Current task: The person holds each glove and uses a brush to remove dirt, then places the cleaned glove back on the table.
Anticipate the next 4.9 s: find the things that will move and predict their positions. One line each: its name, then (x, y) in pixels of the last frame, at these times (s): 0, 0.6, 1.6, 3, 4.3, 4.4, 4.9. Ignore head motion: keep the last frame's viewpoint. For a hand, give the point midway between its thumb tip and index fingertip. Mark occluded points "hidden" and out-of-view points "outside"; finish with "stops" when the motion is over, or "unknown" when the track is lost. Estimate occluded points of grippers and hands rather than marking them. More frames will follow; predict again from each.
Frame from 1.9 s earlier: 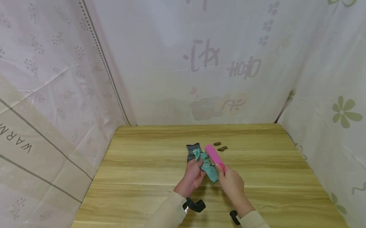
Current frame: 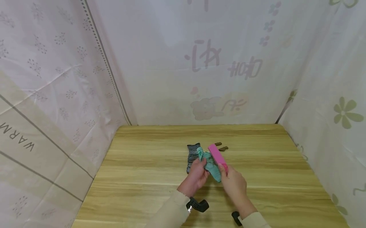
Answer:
teal knit glove: (210, 165) (212, 165) (212, 166) (216, 166) (218, 165) stops
pink brush: (217, 156) (222, 156) (223, 155) (227, 156) (225, 156) (225, 156) (229, 156)
left hand: (213, 156) (214, 156) (212, 157) (217, 158) (219, 155) stops
right hand: (228, 170) (232, 169) (232, 168) (236, 169) (235, 169) (235, 169) (239, 169)

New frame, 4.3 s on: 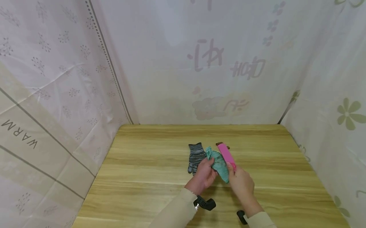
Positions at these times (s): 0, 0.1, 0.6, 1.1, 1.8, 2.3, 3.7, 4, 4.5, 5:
teal knit glove: (219, 165) (219, 164) (221, 165) (221, 166) (214, 167) (212, 166) (209, 165) (212, 167) (216, 170) (216, 172)
pink brush: (227, 156) (227, 156) (231, 156) (231, 156) (221, 157) (213, 160) (211, 156) (216, 155) (226, 152) (228, 154)
left hand: (221, 155) (221, 155) (222, 156) (221, 156) (219, 159) (220, 161) (219, 170) (218, 169) (218, 164) (218, 161)
right hand: (236, 169) (237, 169) (240, 169) (240, 169) (230, 169) (222, 172) (222, 172) (224, 170) (233, 168) (234, 169)

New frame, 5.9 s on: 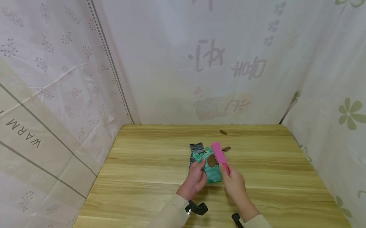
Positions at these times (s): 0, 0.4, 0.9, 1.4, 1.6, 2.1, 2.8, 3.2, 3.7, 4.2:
pink brush: (220, 156) (211, 159) (211, 161) (212, 161) (213, 160) (217, 160) (218, 159) (213, 159) (216, 158) (217, 158)
right hand: (227, 167) (221, 171) (221, 173) (223, 172) (223, 171) (227, 172) (227, 171) (223, 171) (226, 171) (226, 170)

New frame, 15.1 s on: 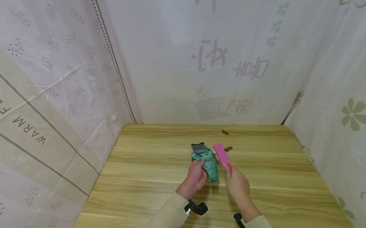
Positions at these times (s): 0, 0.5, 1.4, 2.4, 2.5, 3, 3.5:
teal knit glove: (209, 164) (209, 164) (211, 164) (213, 164) (214, 164) (217, 164) (217, 163)
pink brush: (222, 156) (223, 156) (222, 157) (222, 155) (225, 155) (232, 154) (236, 153)
flat brown dirt patch: (217, 160) (217, 158) hidden hidden hidden (226, 156) (228, 168)
left hand: (210, 157) (210, 156) (214, 157) (215, 155) (216, 155) stops
right hand: (233, 170) (232, 170) (231, 170) (232, 168) (234, 168) (241, 168) (244, 167)

